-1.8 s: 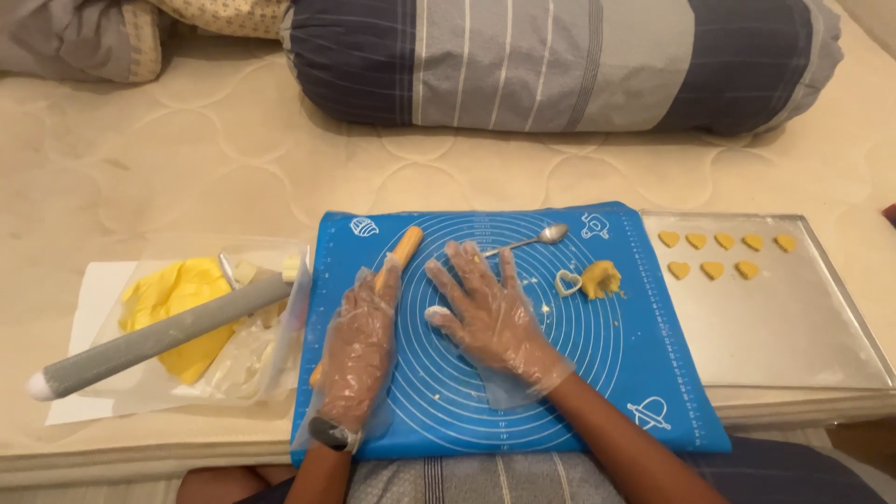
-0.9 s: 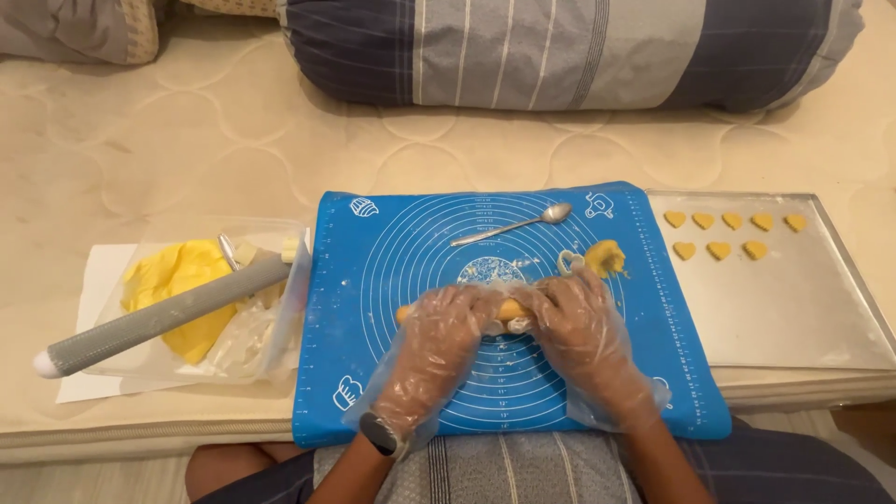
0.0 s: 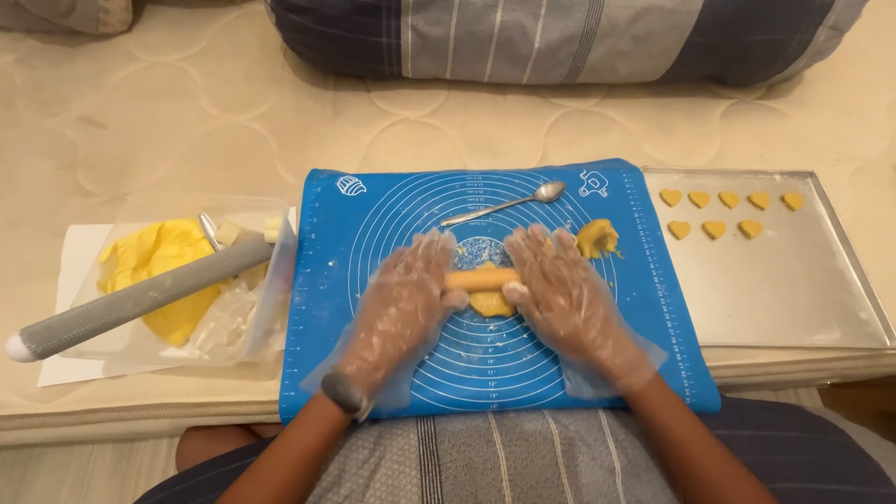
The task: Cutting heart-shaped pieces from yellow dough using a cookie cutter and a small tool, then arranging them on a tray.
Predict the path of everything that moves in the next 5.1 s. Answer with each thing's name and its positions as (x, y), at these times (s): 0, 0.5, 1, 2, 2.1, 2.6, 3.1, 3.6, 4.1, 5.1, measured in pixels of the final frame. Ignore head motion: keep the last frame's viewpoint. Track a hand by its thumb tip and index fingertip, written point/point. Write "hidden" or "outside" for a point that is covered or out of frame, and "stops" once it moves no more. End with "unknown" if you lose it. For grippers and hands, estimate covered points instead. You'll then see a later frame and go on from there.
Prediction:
wooden rolling pin: (483, 279) (484, 283) (491, 300) (485, 268) (483, 258) (486, 272) (493, 304) (494, 318) (483, 256) (494, 328)
left hand: (463, 297)/(454, 245) (466, 303)/(451, 239) (474, 348)/(462, 278) (462, 259)/(442, 214) (456, 235)/(437, 198) (460, 272)/(445, 229) (474, 347)/(456, 291) (472, 380)/(459, 310) (454, 229)/(433, 191) (461, 404)/(453, 328)
right hand: (504, 294)/(504, 249) (518, 295)/(512, 239) (535, 342)/(529, 279) (503, 237)/(510, 195) (500, 222)/(508, 183) (518, 262)/(507, 228) (541, 332)/(521, 292) (565, 341)/(530, 347) (503, 222)/(507, 182) (557, 391)/(542, 328)

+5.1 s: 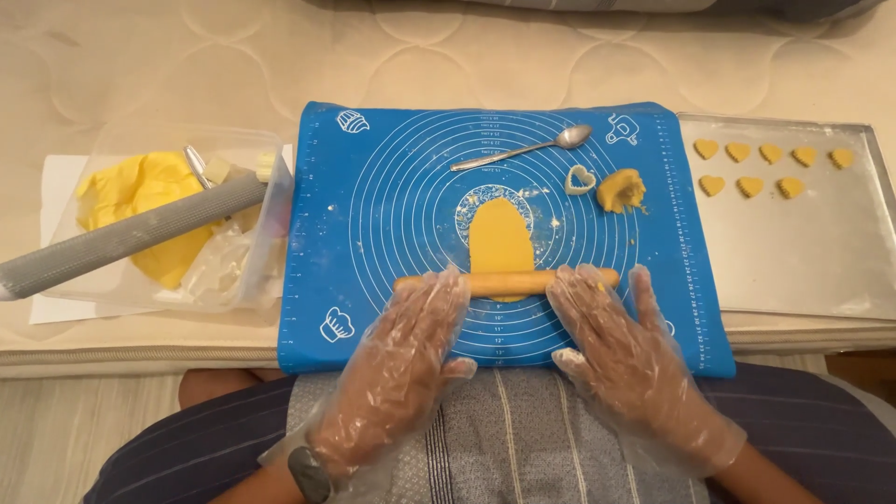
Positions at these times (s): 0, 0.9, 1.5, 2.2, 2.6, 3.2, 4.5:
wooden rolling pin: (505, 284) (512, 297) (498, 294) (357, 222) (358, 220) stops
left hand: (466, 361)/(461, 283) (472, 345)/(465, 276) (441, 320)/(434, 292) (341, 274)/(311, 254) (363, 270)/(330, 228) (404, 194)/(374, 145) (395, 186)/(375, 151)
right hand: (568, 353)/(558, 287) (567, 340)/(562, 280) (596, 304)/(594, 279) (642, 293)/(641, 294) (636, 294)/(640, 282) (674, 297)/(651, 274) (573, 184)/(585, 183)

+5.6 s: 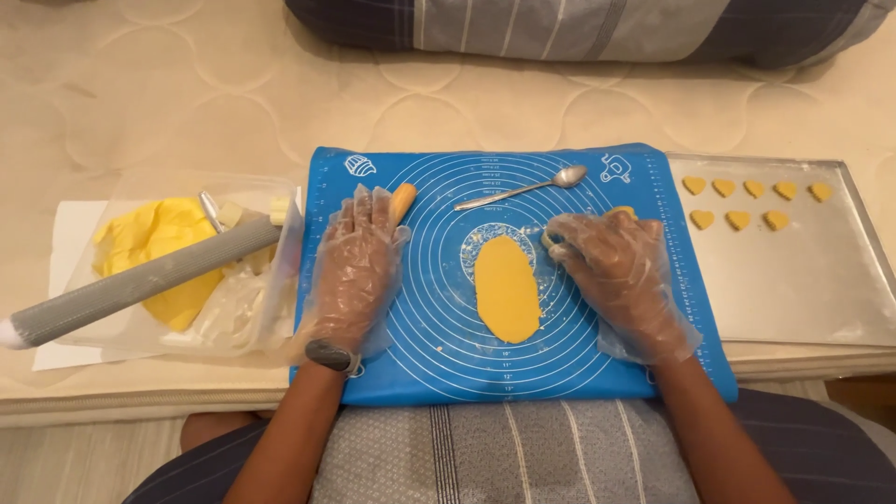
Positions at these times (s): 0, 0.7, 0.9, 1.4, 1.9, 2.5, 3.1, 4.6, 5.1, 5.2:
heart-shaped cookie cutter: (554, 241) (503, 249) (502, 252) (503, 253) (502, 254) hidden hidden (502, 252) (507, 241) (512, 234)
right hand: (550, 245)/(555, 228) (499, 259)/(500, 237) (500, 256)/(496, 241) (500, 249)/(490, 239) (493, 260)/(492, 253) (502, 259)/(492, 255) (503, 254)/(489, 264) (501, 261)/(502, 258) (505, 240)/(510, 236) (514, 237)/(519, 233)

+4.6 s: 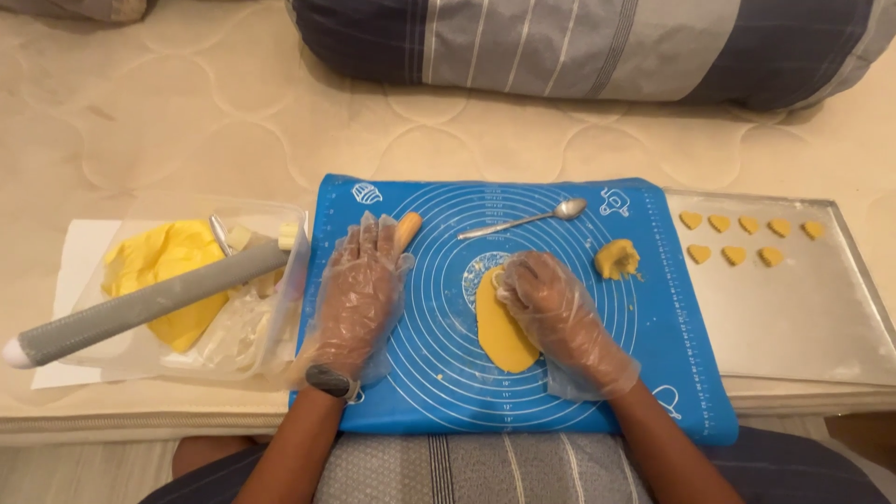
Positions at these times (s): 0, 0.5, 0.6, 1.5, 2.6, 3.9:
heart-shaped cookie cutter: (504, 281) (510, 271) (515, 265) (496, 308) stops
right hand: (503, 289)/(504, 286) (508, 270)/(512, 267) (516, 268)/(521, 264) (486, 314)/(491, 299) (485, 317)/(483, 302) (487, 321)/(492, 308)

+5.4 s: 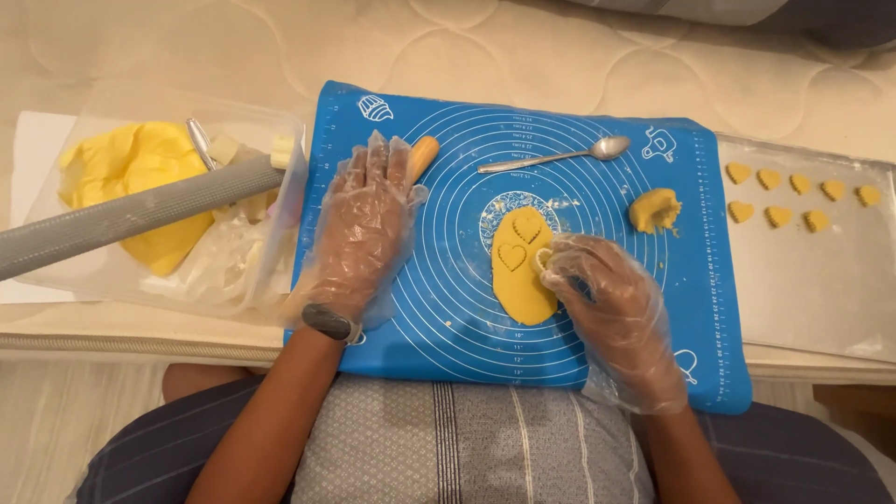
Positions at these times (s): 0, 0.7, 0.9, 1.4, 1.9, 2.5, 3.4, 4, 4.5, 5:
heart-shaped cookie cutter: (547, 260) (541, 264) (540, 266) (542, 266) (540, 267) (536, 293) (525, 295) stops
right hand: (543, 271)/(552, 261) (537, 276)/(541, 271) (538, 278)/(543, 270) (536, 277)/(543, 266) (537, 276)/(547, 270) (529, 303)/(542, 285) (513, 303)/(523, 281) (514, 300)/(521, 287) (514, 302)/(517, 286) (510, 308)/(524, 295)

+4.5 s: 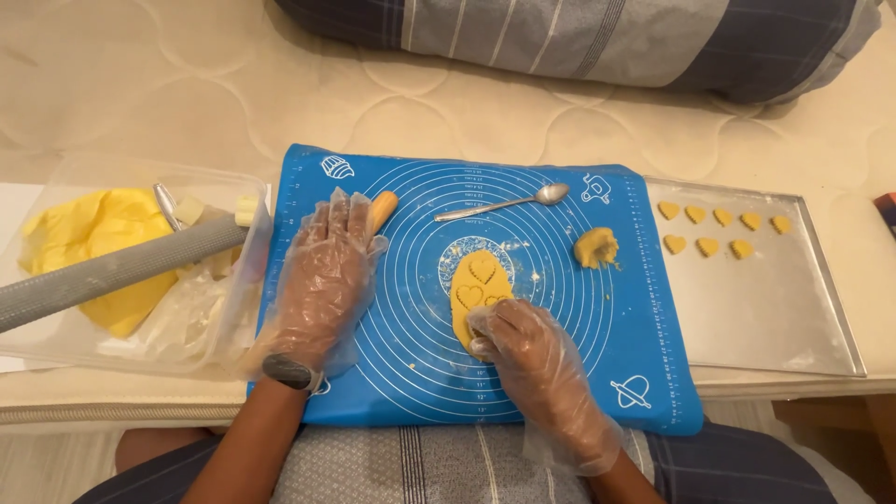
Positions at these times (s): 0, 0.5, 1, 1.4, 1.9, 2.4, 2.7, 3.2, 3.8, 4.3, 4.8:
heart-shaped cookie cutter: (482, 329) (481, 327) (481, 329) (480, 327) (491, 321) (516, 300) (563, 268) (572, 260) (557, 267) (559, 266) hidden
right hand: (476, 339)/(476, 323) (471, 345)/(483, 331) (480, 344)/(485, 328) (479, 342)/(486, 330) (490, 341)/(501, 323) (513, 312)/(524, 301) (562, 272)/(567, 274) (567, 266)/(578, 263) (553, 275)/(560, 273) (565, 255)/(578, 252) (517, 201)/(524, 208)

